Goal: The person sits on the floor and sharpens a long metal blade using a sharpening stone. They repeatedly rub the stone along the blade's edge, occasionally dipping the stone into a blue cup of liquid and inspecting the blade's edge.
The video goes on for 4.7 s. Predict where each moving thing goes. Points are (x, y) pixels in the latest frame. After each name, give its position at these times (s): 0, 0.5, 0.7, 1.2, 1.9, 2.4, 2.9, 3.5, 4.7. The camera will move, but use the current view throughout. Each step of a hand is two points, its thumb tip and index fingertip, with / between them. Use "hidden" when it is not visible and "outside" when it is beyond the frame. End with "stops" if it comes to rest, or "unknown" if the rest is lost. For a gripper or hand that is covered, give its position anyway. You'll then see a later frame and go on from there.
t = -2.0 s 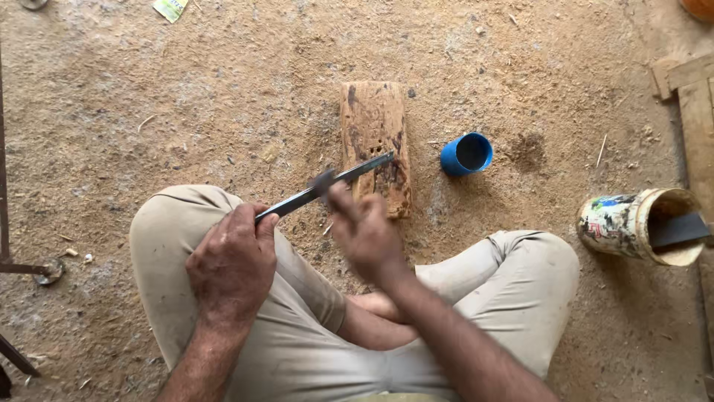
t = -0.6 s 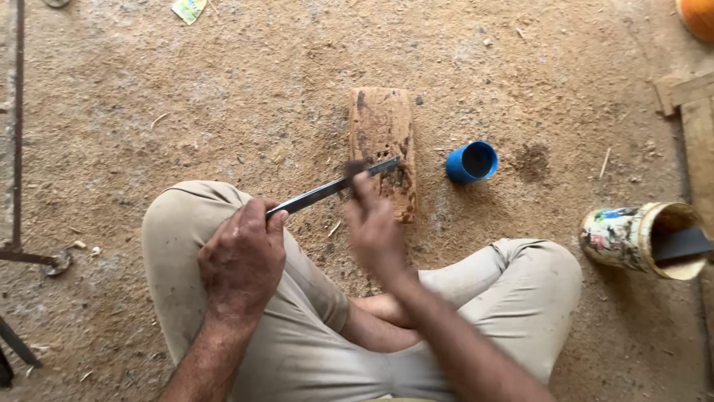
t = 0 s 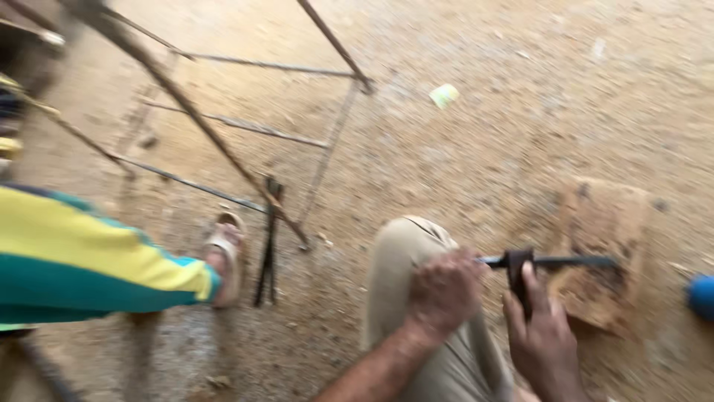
long metal blade: (544, 262) (518, 279) (530, 274) (537, 276) (526, 271) stops
dark sharpening stone: (520, 279) (533, 278) (555, 276) (523, 275) (591, 274) (572, 276) (549, 279) (593, 280) (570, 278)
right hand: (516, 301)/(538, 271) (526, 296)/(547, 268) (523, 294)/(542, 264) (517, 291)/(530, 261) (571, 284)/(596, 264) (563, 294)/(574, 281) (549, 303)/(561, 282) (579, 295)/(597, 286) (554, 295)/(571, 273)

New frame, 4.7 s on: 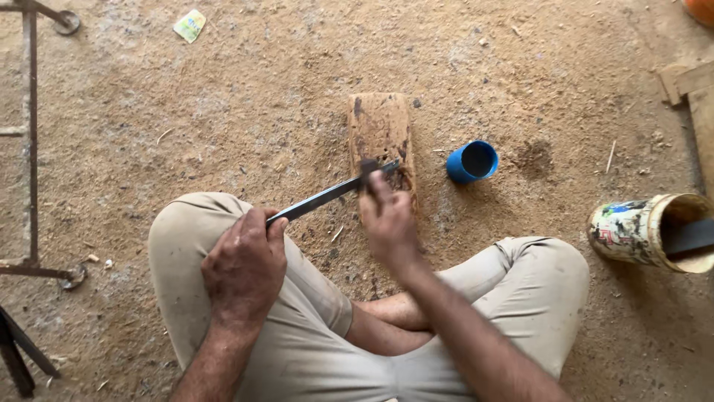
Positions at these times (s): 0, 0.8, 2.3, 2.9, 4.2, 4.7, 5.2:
long metal blade: (327, 195) (320, 198) (327, 194) (331, 191) (334, 190) (329, 197) (339, 186)
dark sharpening stone: (371, 180) (338, 197) (355, 195) (316, 215) (360, 185) (346, 195) (328, 202)
right hand: (362, 202)/(372, 175) (349, 224)/(349, 194) (356, 219)/(362, 196) (328, 236)/(330, 204) (360, 212)/(364, 183) (349, 218)/(348, 191) (337, 226)/(336, 196)

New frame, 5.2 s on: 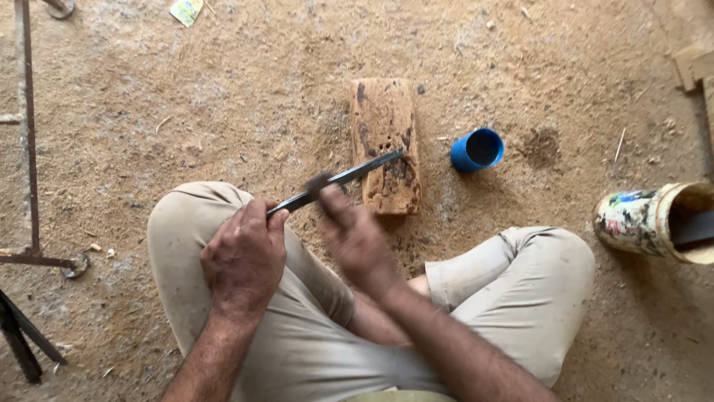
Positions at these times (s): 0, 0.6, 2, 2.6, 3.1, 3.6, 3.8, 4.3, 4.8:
dark sharpening stone: (325, 197) (357, 180) (379, 178) (395, 160) (403, 154) (390, 171) (396, 159) (347, 181) (350, 184)
right hand: (333, 222)/(333, 190) (360, 202)/(372, 184) (382, 187)/(397, 163) (392, 181)/(405, 161) (392, 182)/(406, 160) (389, 172)/(404, 148) (391, 180)/(407, 157) (351, 204)/(359, 172) (349, 211)/(358, 175)

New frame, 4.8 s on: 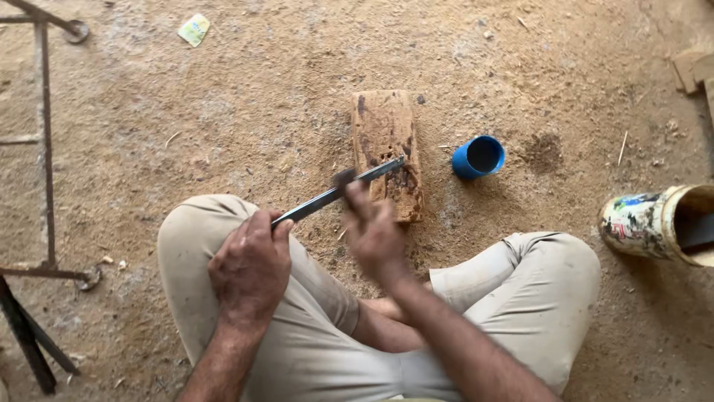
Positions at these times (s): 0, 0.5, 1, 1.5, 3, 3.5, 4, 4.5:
long metal blade: (330, 195) (335, 195) (332, 195) (335, 193) (351, 202) (411, 222) (409, 211) (405, 208)
dark sharpening stone: (350, 191) (369, 183) (374, 179) (361, 182) (494, 162) stops
left hand: (286, 223)/(275, 219) (288, 222)/(275, 218) (287, 223)/(274, 219) (286, 220)/(272, 217) (328, 192)/(304, 143) (405, 258)/(393, 245) (404, 252)/(406, 254) (401, 251)/(404, 254)
right hand: (351, 218)/(359, 182) (366, 210)/(376, 181) (369, 203)/(378, 175) (364, 207)/(368, 177) (398, 244)/(392, 240) (414, 236)/(403, 226) (413, 236)/(402, 219) (413, 252)/(401, 218)

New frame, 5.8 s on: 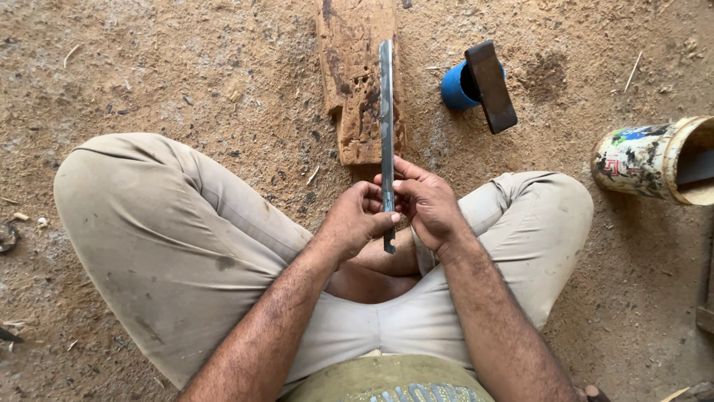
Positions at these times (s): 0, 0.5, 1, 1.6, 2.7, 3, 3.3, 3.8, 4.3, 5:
long metal blade: (387, 146) (384, 146) (336, 155) (342, 171) (351, 170) (349, 170) (349, 168) (356, 166) (359, 162) (359, 153)
left hand: (397, 218)/(388, 200) (396, 220)/(386, 200) (381, 181)/(372, 173) (334, 155)/(334, 168) (345, 156)/(354, 168) (336, 153)/(352, 165) (336, 151)/(351, 164) (362, 162)/(362, 151) (375, 172)/(371, 156) (364, 164)/(369, 153)
right hand: (398, 182)/(387, 158) (396, 181)/(385, 158) (389, 199)/(377, 182) (398, 200)/(387, 185) (373, 199)/(355, 182) (372, 203)/(361, 195) (373, 201)/(362, 193) (376, 200)/(368, 191) (381, 198)/(374, 186) (371, 203)/(376, 194)

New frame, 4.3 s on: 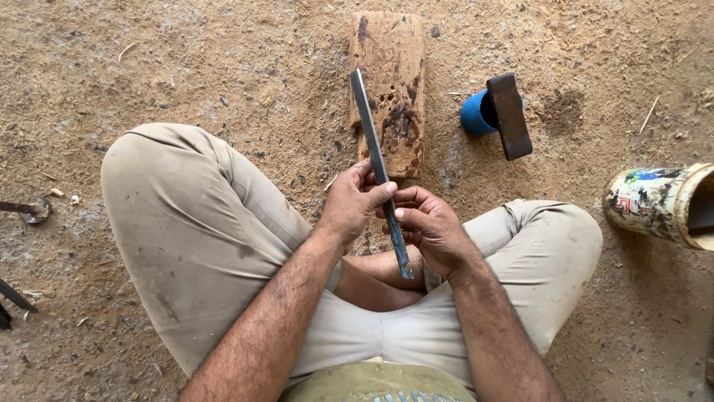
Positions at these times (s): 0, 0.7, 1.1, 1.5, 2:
long metal blade: (380, 174) (381, 165) (421, 183) (378, 135) (399, 131)
left hand: (395, 184)/(392, 169) (385, 176)/(390, 166) (404, 185)/(414, 174) (401, 176)/(386, 140) (394, 193)/(393, 202)
right hand: (398, 210)/(392, 198) (387, 215)/(393, 206) (433, 225)/(446, 200) (412, 194)/(409, 181) (443, 161)/(457, 143)

